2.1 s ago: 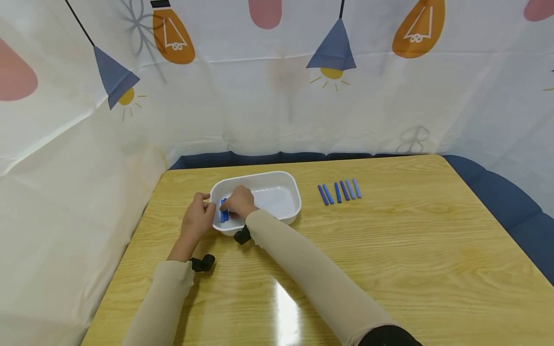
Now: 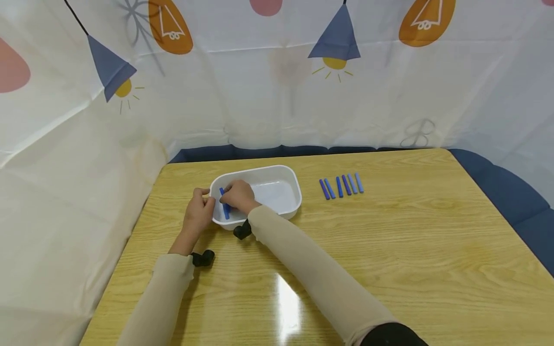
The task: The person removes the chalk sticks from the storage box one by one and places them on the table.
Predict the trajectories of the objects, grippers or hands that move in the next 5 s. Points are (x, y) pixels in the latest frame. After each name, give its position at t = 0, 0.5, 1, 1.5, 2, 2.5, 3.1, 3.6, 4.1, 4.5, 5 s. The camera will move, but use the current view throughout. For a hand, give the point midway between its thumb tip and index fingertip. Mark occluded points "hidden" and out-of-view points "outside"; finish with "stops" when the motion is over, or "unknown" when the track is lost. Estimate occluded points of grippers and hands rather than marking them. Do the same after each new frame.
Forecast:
blue chalk stick: (225, 199) (223, 195) (228, 192) (238, 188) (250, 181) (266, 177) (292, 171) (308, 174) (313, 180) (315, 184) (318, 186)
right hand: (221, 200) (218, 195) (221, 191) (233, 186) (245, 179) (262, 174) (291, 167) (307, 170) (312, 176) (314, 181) (317, 183)

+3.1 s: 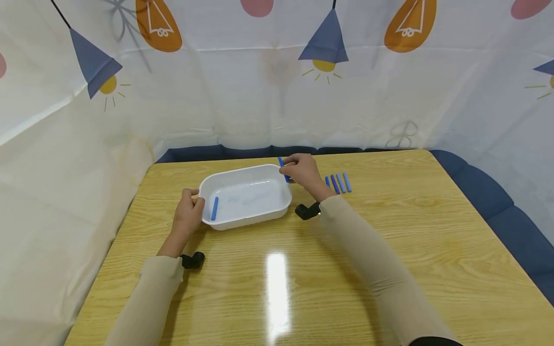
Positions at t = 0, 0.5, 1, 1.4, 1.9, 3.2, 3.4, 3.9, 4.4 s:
blue chalk stick: (284, 170) (299, 173) (304, 180) (306, 183) (308, 186) stops
right hand: (282, 167) (298, 170) (302, 176) (304, 180) (307, 183) (302, 174) (300, 170) (287, 162) (279, 161)

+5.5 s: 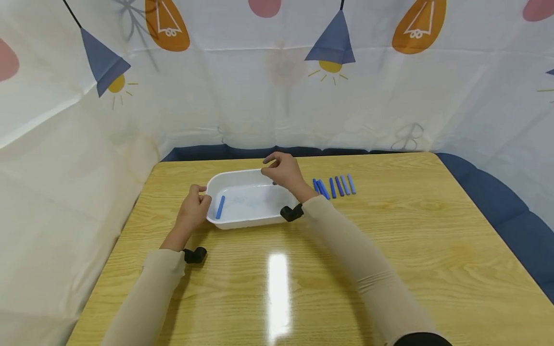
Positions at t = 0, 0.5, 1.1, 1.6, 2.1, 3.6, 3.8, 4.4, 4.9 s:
light blue chalk stick: (221, 207) (221, 207) (221, 207) (221, 207) (221, 206) (229, 197) (235, 191) (250, 180) (270, 174)
right hand: (262, 167) (232, 186) (215, 194) (215, 197) (217, 203) (222, 191) (227, 186) (243, 174) (263, 166)

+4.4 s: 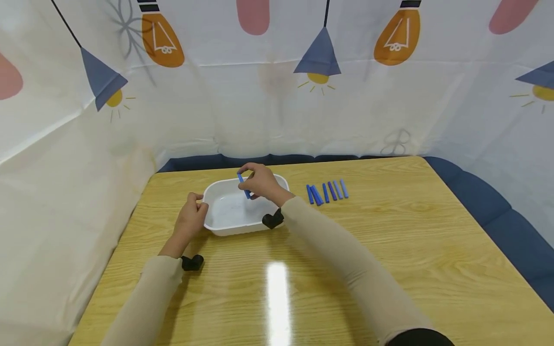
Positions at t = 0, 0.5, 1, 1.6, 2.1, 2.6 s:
light blue chalk stick: (244, 186) (262, 180) (287, 173) (321, 166) (341, 168) (352, 180)
right hand: (237, 180) (256, 173) (283, 166) (316, 159) (340, 161) (351, 173)

